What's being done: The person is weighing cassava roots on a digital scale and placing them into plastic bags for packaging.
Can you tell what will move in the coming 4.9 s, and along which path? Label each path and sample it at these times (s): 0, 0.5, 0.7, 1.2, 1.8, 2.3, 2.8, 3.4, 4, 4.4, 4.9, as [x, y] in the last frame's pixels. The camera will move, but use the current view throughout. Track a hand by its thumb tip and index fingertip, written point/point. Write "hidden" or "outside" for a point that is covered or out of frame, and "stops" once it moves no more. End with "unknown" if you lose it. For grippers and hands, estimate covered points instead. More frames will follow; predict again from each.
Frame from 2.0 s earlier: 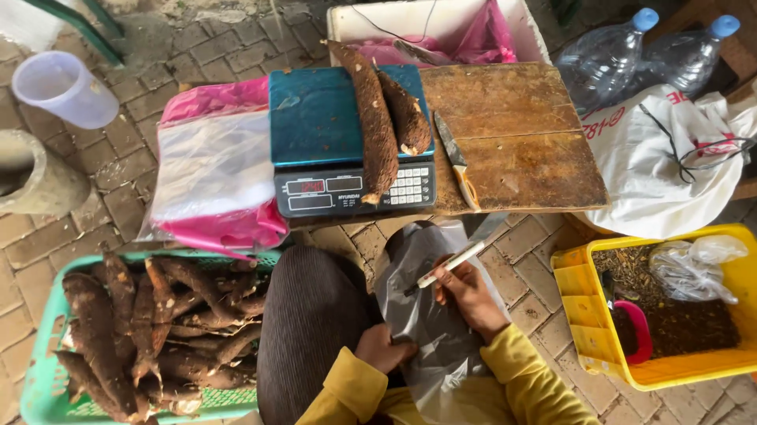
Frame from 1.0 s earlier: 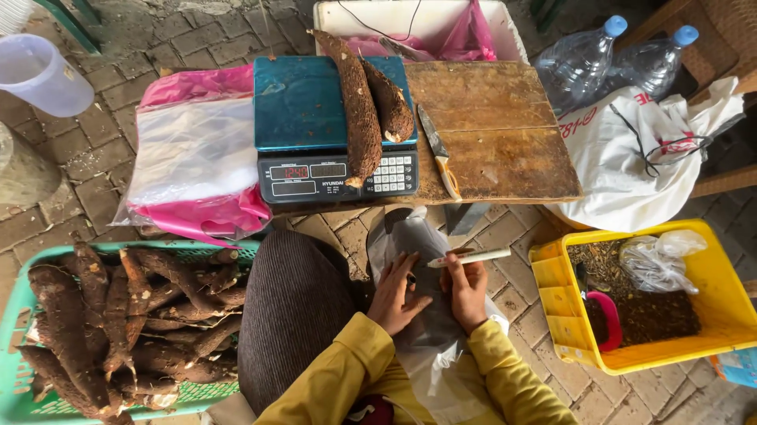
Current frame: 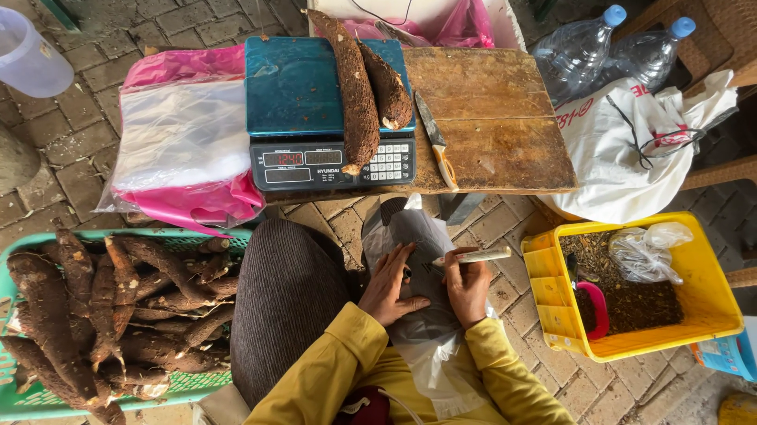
white marker pen: [474, 256] [479, 256] [480, 255] [466, 264] [452, 263] [452, 253] [425, 259] [438, 183] [441, 161] hidden hidden
clear plastic bag: [423, 295] [425, 296] [425, 295] [427, 301] [426, 306] [429, 314] [416, 296] [413, 269] [419, 275] [425, 288] [395, 293]
left hand: [429, 305]/[409, 245] [430, 305]/[409, 246] [429, 305]/[409, 246] [429, 307]/[410, 245] [410, 282]/[409, 274] [417, 279]/[413, 270] [396, 246]/[380, 230] [374, 242]/[375, 257] [392, 255]/[392, 256] [412, 287]/[419, 236] [371, 251]/[370, 225]
right hand: [452, 256]/[453, 254] [453, 255]/[454, 259] [456, 255]/[455, 258] [445, 263]/[441, 262] [431, 270]/[426, 267] [426, 267]/[423, 269] [422, 289]/[413, 291] [429, 205]/[431, 207] [443, 175]/[445, 166] [440, 231]/[402, 208] [441, 259]/[433, 246]

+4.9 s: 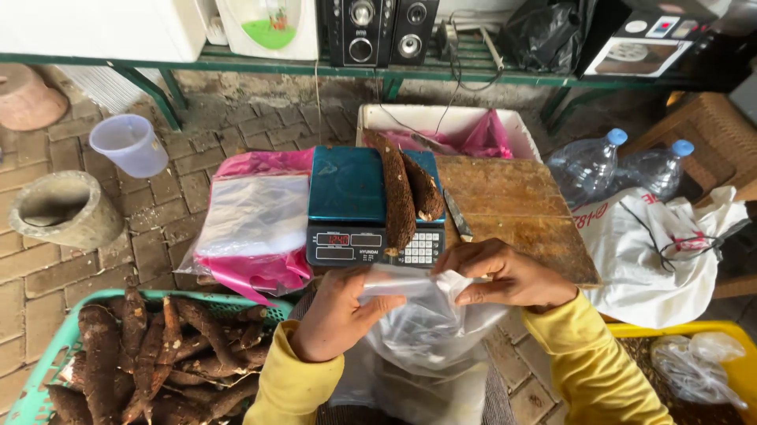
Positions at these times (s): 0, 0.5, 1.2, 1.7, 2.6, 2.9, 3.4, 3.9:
clear plastic bag: [420, 336] [410, 338] [405, 329] [373, 349] [345, 337] [348, 358] hidden hidden
long cassava root: [396, 191] [396, 191] [396, 191] [396, 191] [396, 191] [397, 186] [399, 185] [411, 209]
left hand: [402, 298]/[401, 277] [427, 309]/[409, 328] [391, 337]/[358, 301] [318, 329]/[304, 317] [268, 357]/[263, 338] [280, 386]/[269, 367] unknown
right hand: [459, 310]/[452, 299] [421, 349]/[454, 320] [389, 337]/[413, 337] [391, 361]/[408, 359] [418, 249]/[415, 250] [388, 214]/[418, 203] [385, 224]/[422, 196] [432, 227]/[408, 222]

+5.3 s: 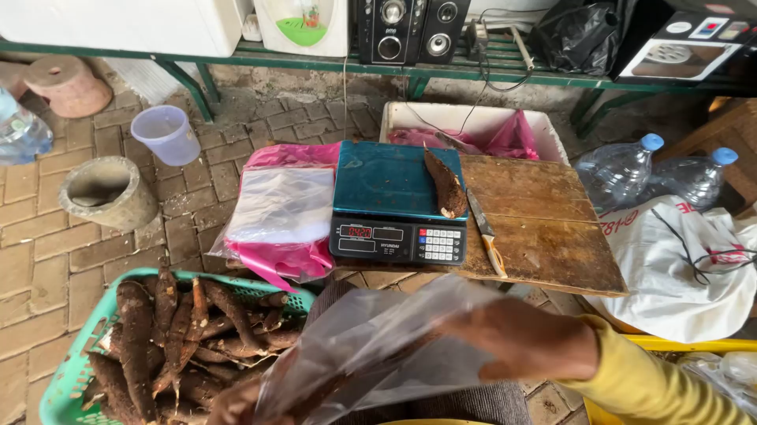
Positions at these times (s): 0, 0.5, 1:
short tapered cassava root: [445, 185] [455, 178] [474, 270]
right hand: [488, 374]/[451, 321] [454, 194]/[478, 178] [524, 288]/[505, 251]

